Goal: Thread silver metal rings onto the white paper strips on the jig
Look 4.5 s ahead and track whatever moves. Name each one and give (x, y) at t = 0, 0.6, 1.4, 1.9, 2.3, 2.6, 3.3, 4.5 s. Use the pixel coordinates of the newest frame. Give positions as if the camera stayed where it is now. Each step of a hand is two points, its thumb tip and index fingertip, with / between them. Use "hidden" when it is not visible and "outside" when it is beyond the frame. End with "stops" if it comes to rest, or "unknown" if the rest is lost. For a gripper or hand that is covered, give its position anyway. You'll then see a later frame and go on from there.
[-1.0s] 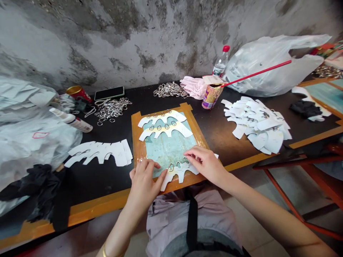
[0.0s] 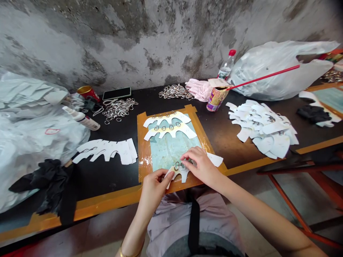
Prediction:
white notched strip with metal rings: (186, 169) (186, 167) (185, 159) (182, 162) (181, 163) (181, 166) (181, 166) (184, 163)
left hand: (175, 173)/(173, 178) (175, 170)/(172, 162) (172, 182)/(165, 168) (175, 178)/(170, 164) (173, 181)/(169, 172) (172, 183)/(170, 180) (174, 190)/(176, 180) (170, 177)/(170, 168)
right hand: (182, 162)/(181, 162) (179, 165)/(179, 166) (172, 173)/(176, 175) (175, 176)/(180, 179) (173, 178)/(177, 181) (171, 174)/(165, 175) (174, 172)/(171, 174) (175, 183)/(179, 190)

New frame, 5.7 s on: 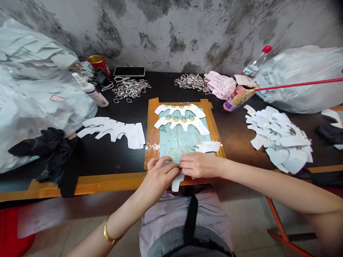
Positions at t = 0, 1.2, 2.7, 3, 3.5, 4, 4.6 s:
white notched strip with metal rings: (192, 158) (192, 163) (196, 164) (195, 165) (193, 165) (190, 167) (189, 165)
left hand: (177, 173)/(180, 175) (177, 173)/(182, 173) (186, 175)/(186, 175) (185, 176)/(179, 171) (183, 174)/(173, 165) (177, 170)/(169, 163) (178, 171)/(167, 161)
right hand: (182, 171)/(186, 172) (181, 166)/(180, 168) (188, 178)/(186, 180) (187, 179)/(186, 181) (188, 175)/(182, 174) (178, 163)/(182, 166) (178, 172)/(176, 172)

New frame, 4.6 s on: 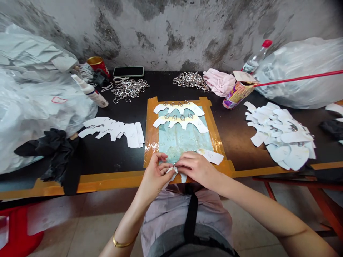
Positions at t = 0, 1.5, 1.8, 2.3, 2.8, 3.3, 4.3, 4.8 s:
left hand: (176, 169)/(166, 159) (169, 169)/(173, 168) (171, 168)/(174, 170) (170, 169)/(172, 172) (169, 168)/(171, 171) (171, 170)/(174, 170) (171, 164)/(174, 164) (169, 170)/(169, 171)
right hand: (177, 170)/(175, 170) (173, 175)/(173, 181) (176, 168)/(173, 169) (173, 166)/(176, 168) (176, 174)/(180, 176) (177, 169)/(182, 173) (178, 180)/(176, 176) (175, 177)/(177, 177)

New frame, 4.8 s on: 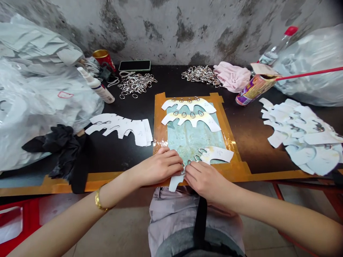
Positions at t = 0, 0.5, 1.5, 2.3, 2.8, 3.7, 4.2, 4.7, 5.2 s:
left hand: (180, 170)/(180, 172) (175, 177)/(177, 177) (173, 174)/(177, 174) (176, 166)/(176, 166) (179, 168)/(176, 170) (176, 166)/(175, 171) (175, 166)/(173, 168) (175, 174)/(179, 169) (179, 184)/(185, 172)
right hand: (186, 178)/(188, 178) (187, 174)/(190, 178) (188, 182)/(183, 175) (185, 184)/(183, 178) (186, 184)/(185, 180) (187, 182)/(184, 178) (186, 180)/(182, 176) (184, 180)/(181, 179) (197, 171)/(191, 169)

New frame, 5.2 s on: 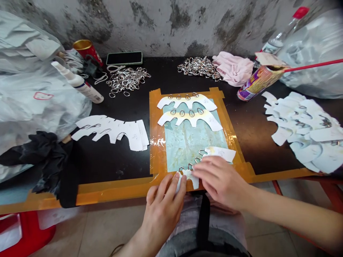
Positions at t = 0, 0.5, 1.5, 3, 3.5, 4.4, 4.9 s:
white notched strip with metal rings: (200, 166) (199, 164) (200, 167) (252, 221) (243, 222) (219, 188) (221, 190)
left hand: (180, 191)/(186, 178) (179, 193)/(185, 183) (181, 177)/(180, 172) (232, 230)/(207, 237) (228, 227)/(208, 235) (209, 203)/(210, 202) (211, 203)/(214, 203)
right hand: (198, 177)/(192, 175) (181, 174)/(187, 177) (185, 171)/(189, 170) outside/(231, 228) (243, 243)/(242, 233) (233, 213)/(227, 210) (235, 213)/(227, 211)

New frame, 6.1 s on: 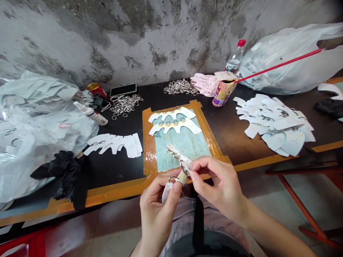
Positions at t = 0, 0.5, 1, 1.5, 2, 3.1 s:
white notched strip with metal rings: (184, 170) (184, 167) (188, 170) (196, 179) (181, 159) (187, 170)
left hand: (178, 183)/(179, 184) (179, 189)/(182, 188) (183, 185)/(185, 189) (192, 193)/(196, 196) (174, 166)/(172, 173) (184, 177)/(180, 184)
right hand: (192, 175)/(193, 175) (187, 183)/(182, 182) (192, 184)/(190, 185) (193, 181)/(196, 182) (188, 166)/(184, 164) (188, 172)/(184, 169)

